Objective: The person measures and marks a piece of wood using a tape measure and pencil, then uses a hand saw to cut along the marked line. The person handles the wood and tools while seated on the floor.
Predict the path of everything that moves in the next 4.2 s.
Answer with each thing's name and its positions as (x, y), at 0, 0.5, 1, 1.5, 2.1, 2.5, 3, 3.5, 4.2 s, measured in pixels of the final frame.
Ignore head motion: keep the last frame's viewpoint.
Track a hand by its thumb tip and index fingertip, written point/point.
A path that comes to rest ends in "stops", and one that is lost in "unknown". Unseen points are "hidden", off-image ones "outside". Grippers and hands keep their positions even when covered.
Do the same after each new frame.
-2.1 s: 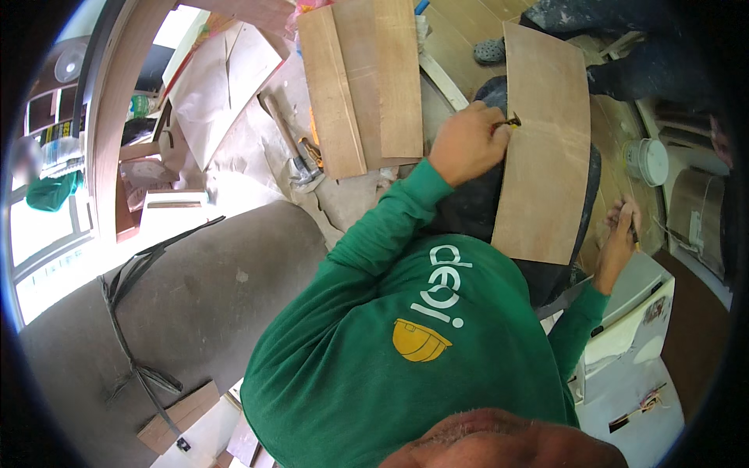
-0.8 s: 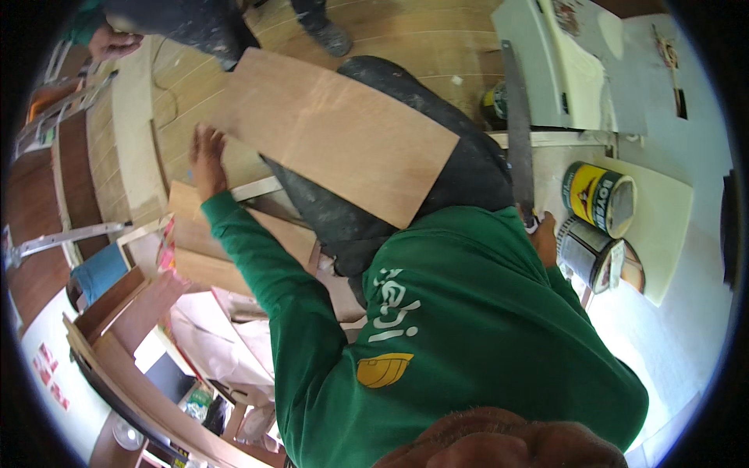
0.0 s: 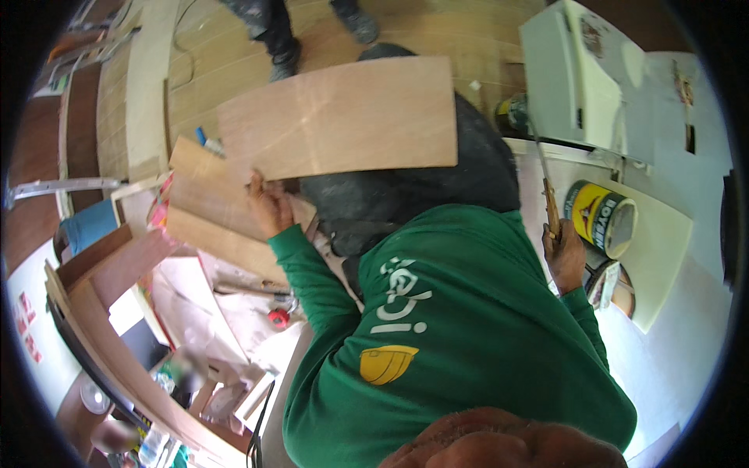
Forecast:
hand saw with wooden handle: (544, 170) (452, 121) (405, 163) (393, 147) (417, 147) (415, 161) (401, 138) (394, 138) (388, 132)
black and yellow pencil: hidden hidden (522, 150) (483, 119) (502, 138) (495, 149) (479, 122) (470, 124) (477, 120)
left hand: (253, 172)/(251, 166) (215, 179)/(193, 186) (269, 166)/(235, 167) (262, 161)/(262, 156) (347, 160)/(305, 138) (344, 169)/(296, 147) (340, 142)/(278, 130) stops
right hand: (548, 230)/(560, 225) (586, 181)/(569, 171) (508, 154)/(502, 150) (483, 127)/(481, 124) (498, 144)/(487, 136) (494, 153)/(482, 144) (480, 127)/(470, 122) (469, 132)/(468, 125) (475, 124)/(469, 117)

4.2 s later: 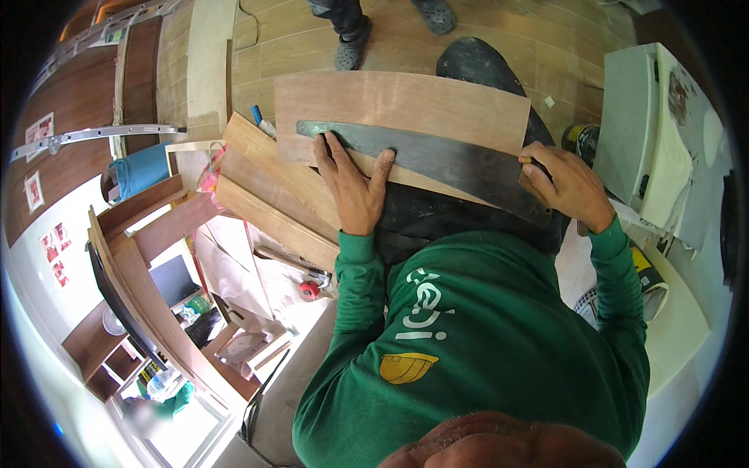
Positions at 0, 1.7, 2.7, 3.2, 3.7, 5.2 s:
hand saw with wooden handle: (439, 159) (437, 159) (454, 161) (453, 161) (451, 163) (446, 162)

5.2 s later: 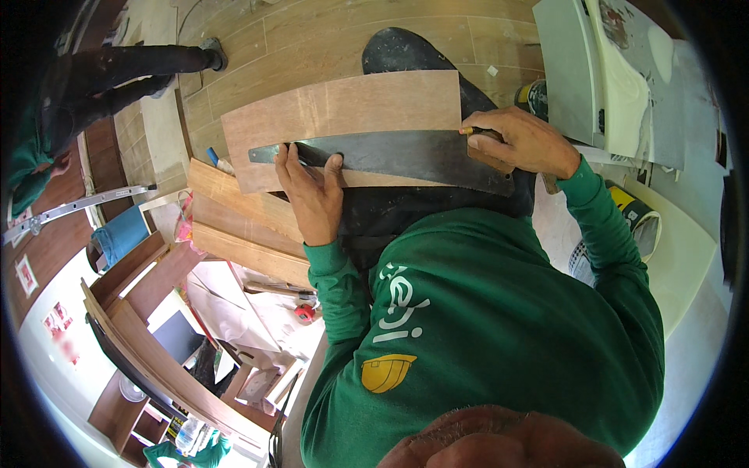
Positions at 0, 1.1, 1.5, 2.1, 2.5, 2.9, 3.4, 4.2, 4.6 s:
hand saw with wooden handle: (392, 154) (385, 151) (390, 149) (359, 146) (359, 143) (396, 146) (394, 148) (390, 148) (369, 149)
black and yellow pencil: (479, 131) (489, 127) (480, 34) (258, 119) (255, 127) (314, 121) (501, 125) (489, 106) (419, 105)
right hand: (477, 140)/(467, 131) (483, 142)/(479, 120) (457, 24)/(440, 37) (255, 135)/(259, 130) (250, 140)/(258, 134) (309, 130)/(324, 117) (497, 119)/(505, 115) (481, 115)/(484, 115) (405, 116)/(412, 112)

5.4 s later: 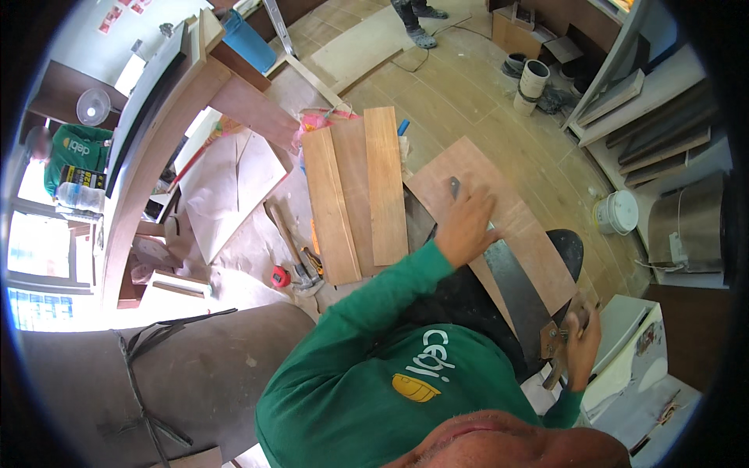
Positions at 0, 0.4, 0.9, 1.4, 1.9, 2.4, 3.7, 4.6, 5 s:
thin rectangular plywood panel: (506, 222) (511, 240) (511, 164) (508, 248) stops
hand saw with wooden handle: (509, 281) (513, 284) (624, 288) (607, 292) (519, 298) stops
black and yellow pencil: (579, 318) (554, 342) (575, 357) (595, 371) (559, 360) (548, 354) stops
left hand: (504, 237)/(496, 197) (535, 232)/(528, 220) (489, 133)/(484, 120) (464, 225)/(445, 222) (487, 263)/(487, 231) (494, 258)/(484, 215) (498, 256)/(487, 208) stops
right hand: (572, 314)/(583, 304) (548, 339)/(551, 341) (590, 344)/(579, 344) (596, 356)/(588, 358) (550, 352)/(556, 355) (545, 347)/(551, 336) stops

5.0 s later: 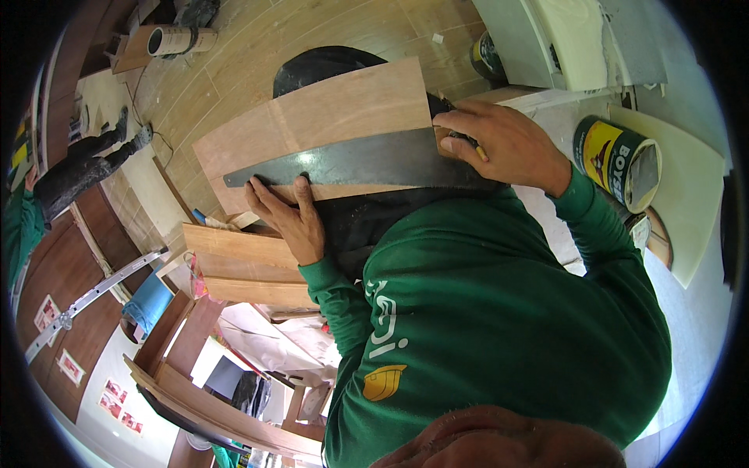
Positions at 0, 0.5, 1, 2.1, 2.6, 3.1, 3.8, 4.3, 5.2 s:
thin rectangular plywood panel: (316, 131) (316, 131) (316, 131) (316, 131) (316, 131) (316, 131) (316, 131) (316, 131) (286, 152)
hand saw with wooden handle: (369, 159) (358, 163) (360, 162) (375, 157) (372, 157) (374, 157) (365, 146) (344, 74) (171, 171)
black and yellow pencil: (469, 142) (468, 140) (472, 137) (500, 111) (460, 93) (293, 144) (477, 52) (488, 65) (226, 114)
left hand: (302, 180)/(253, 178) (307, 179)/(254, 179) (308, 178)/(256, 180) (335, 163)/(254, 173) (336, 162)/(255, 173) (340, 158)/(258, 171) (340, 144)/(262, 163) (305, 205)/(261, 212) (277, 181)/(247, 181)
right hand: (450, 143)/(447, 126) (453, 146)/(445, 119) (454, 141)/(447, 118) (476, 114)/(465, 105) (444, 111)/(452, 109) (286, 152)/(301, 136) (456, 69)/(457, 62) (453, 69)/(474, 83) (215, 145)/(223, 125)

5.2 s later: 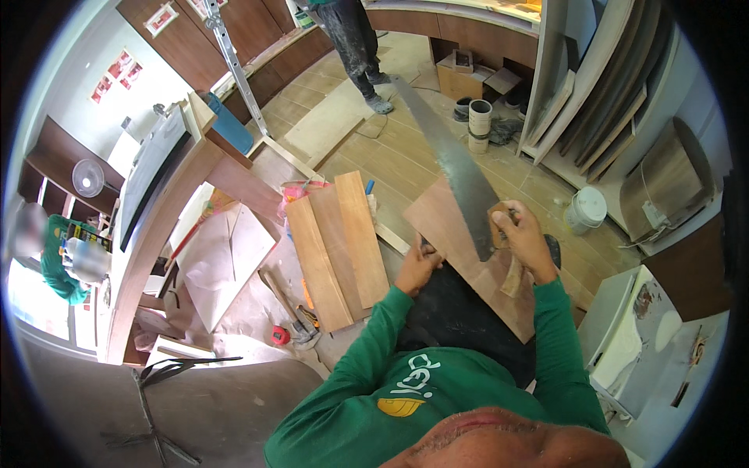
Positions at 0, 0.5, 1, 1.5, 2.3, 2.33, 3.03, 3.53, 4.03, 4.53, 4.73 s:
thin rectangular plywood panel: (468, 255) (500, 248) stops
hand saw with wooden handle: (462, 178) (425, 201) (425, 213) (424, 209) (424, 212) (424, 211) (418, 213) stops
black and yellow pencil: (513, 215) (481, 233) (466, 239) stops
left hand: (443, 255)/(425, 229) (423, 243)/(430, 243) (425, 240)/(424, 244) (426, 241)/(423, 243) (428, 241)/(421, 240) (428, 241)/(420, 240) (423, 243)/(416, 243) (423, 244)/(417, 244) (426, 240)/(418, 243) (428, 241)/(421, 241) (430, 248)/(411, 239)
right hand: (496, 214)/(498, 212) (467, 234)/(467, 228) (460, 240)/(463, 227) stops

